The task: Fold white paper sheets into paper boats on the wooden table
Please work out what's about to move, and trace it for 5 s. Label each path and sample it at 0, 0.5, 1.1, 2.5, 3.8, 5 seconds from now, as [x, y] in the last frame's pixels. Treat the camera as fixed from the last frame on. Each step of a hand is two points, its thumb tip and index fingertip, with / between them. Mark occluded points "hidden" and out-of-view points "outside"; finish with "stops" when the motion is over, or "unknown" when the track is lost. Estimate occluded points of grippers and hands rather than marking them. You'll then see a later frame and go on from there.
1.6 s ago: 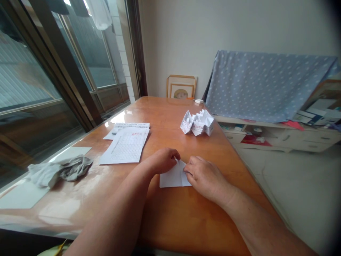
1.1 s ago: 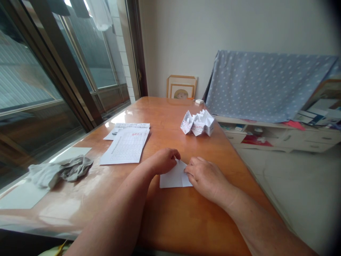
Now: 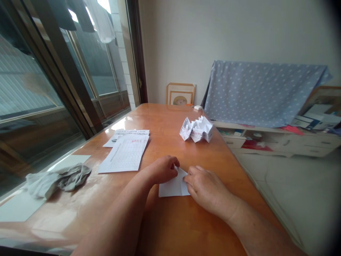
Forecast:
left hand: [174, 173]/[179, 168] [180, 177]/[179, 167] [180, 176]/[178, 166] [179, 178]/[179, 169] [170, 157]/[166, 159] [177, 167]/[178, 163]
right hand: [189, 182]/[190, 187] [192, 182]/[188, 183] [189, 177]/[182, 175] [200, 183]/[195, 186] [188, 181]/[188, 181] [188, 181]/[182, 176]

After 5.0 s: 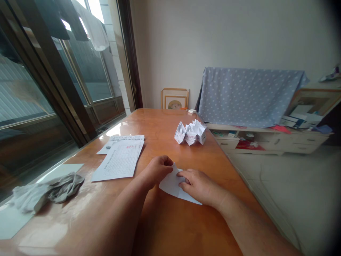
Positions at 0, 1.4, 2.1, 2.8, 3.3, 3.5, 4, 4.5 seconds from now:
folded white paper sheet: [175, 184] [181, 189] stops
left hand: [171, 171]/[173, 167] [170, 185]/[175, 186] [173, 184]/[176, 183] [173, 184]/[177, 185] [174, 185]/[177, 186] [173, 185]/[177, 186] [174, 183]/[178, 185] [175, 182]/[179, 179]
right hand: [182, 184]/[177, 180] [189, 182]/[185, 177] [189, 182]/[185, 178] [189, 182]/[185, 178] [187, 180]/[184, 176] [186, 179]/[183, 180] [185, 178]/[183, 182] [189, 177]/[183, 178]

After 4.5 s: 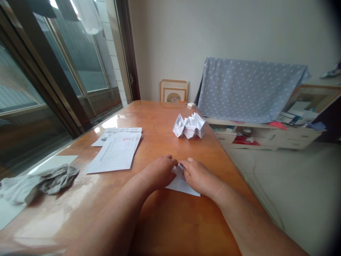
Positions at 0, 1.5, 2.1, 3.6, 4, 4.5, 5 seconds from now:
left hand: [172, 175]/[177, 172] [166, 183]/[165, 183] [156, 188]/[157, 190] [179, 182]/[177, 182] [176, 173]/[178, 170] [175, 175]/[175, 167] [176, 167]/[175, 168]
right hand: [186, 170]/[181, 171] [184, 171]/[181, 173] [185, 171]/[182, 173] [182, 168]/[181, 171] [183, 168]/[185, 167] [182, 171]/[182, 161] [183, 167]/[182, 157]

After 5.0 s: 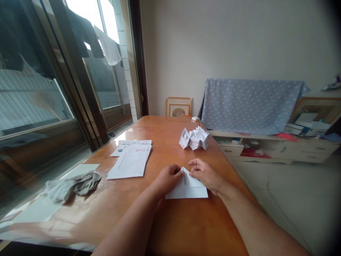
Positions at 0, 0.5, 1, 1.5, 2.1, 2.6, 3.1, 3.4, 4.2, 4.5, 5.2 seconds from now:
folded white paper sheet: [186, 186] [187, 188] [195, 180] [198, 177] [188, 187] [181, 182] [179, 182] [182, 183] [185, 185] stops
left hand: [184, 173]/[183, 175] [186, 172]/[184, 179] [181, 175]/[181, 181] [175, 171]/[176, 176] [186, 170]/[183, 174] [179, 164]/[175, 168] [178, 164]/[173, 169] [178, 168]/[178, 167] [176, 179]/[185, 178] [177, 181]/[185, 181] [184, 196]/[186, 181]
right hand: [190, 174]/[189, 166] [187, 170]/[188, 173] [196, 163]/[197, 166] [199, 160]/[200, 163] [189, 170]/[189, 174] [193, 174]/[192, 176] [193, 172]/[190, 172] [193, 176]/[190, 172] [201, 193]/[188, 178] [201, 193]/[189, 179] [199, 186]/[191, 185]

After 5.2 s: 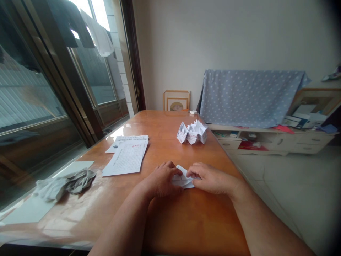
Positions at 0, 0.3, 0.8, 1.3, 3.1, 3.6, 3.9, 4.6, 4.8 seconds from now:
left hand: [181, 191]/[183, 176] [178, 187]/[183, 177] [172, 179]/[177, 176] [171, 178]/[174, 177] [176, 180]/[179, 179] [175, 181]/[180, 179] [180, 178]/[178, 179] [171, 181]/[170, 178] [166, 182]/[167, 176]
right hand: [196, 181]/[189, 180] [195, 182]/[188, 181] [189, 177]/[191, 181] [187, 174]/[191, 174] [193, 191]/[188, 190] [203, 179]/[210, 187] [191, 171]/[195, 177] stops

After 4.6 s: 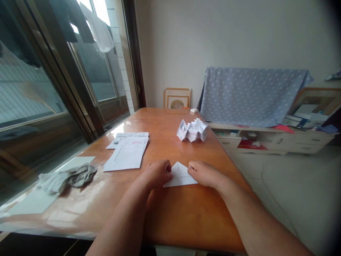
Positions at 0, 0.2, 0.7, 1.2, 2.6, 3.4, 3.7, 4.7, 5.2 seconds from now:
folded white paper sheet: [180, 176] [179, 176] [178, 176] [179, 176] [187, 159] [182, 164] [181, 161] [179, 163] [179, 165]
left hand: [170, 177]/[170, 173] [166, 178]/[167, 172] [158, 175]/[160, 170] [169, 176]/[165, 173] [180, 161]/[175, 154] [180, 160]/[180, 158] [177, 157]/[176, 155] [170, 166]/[174, 165] [169, 169]/[175, 168]
right hand: [191, 169]/[194, 174] [192, 169]/[195, 175] [192, 170]/[195, 174] [191, 171]/[193, 175] [186, 155]/[182, 151] [181, 165]/[177, 163] [183, 162]/[179, 158] [186, 166]/[183, 164] [187, 170]/[184, 167]

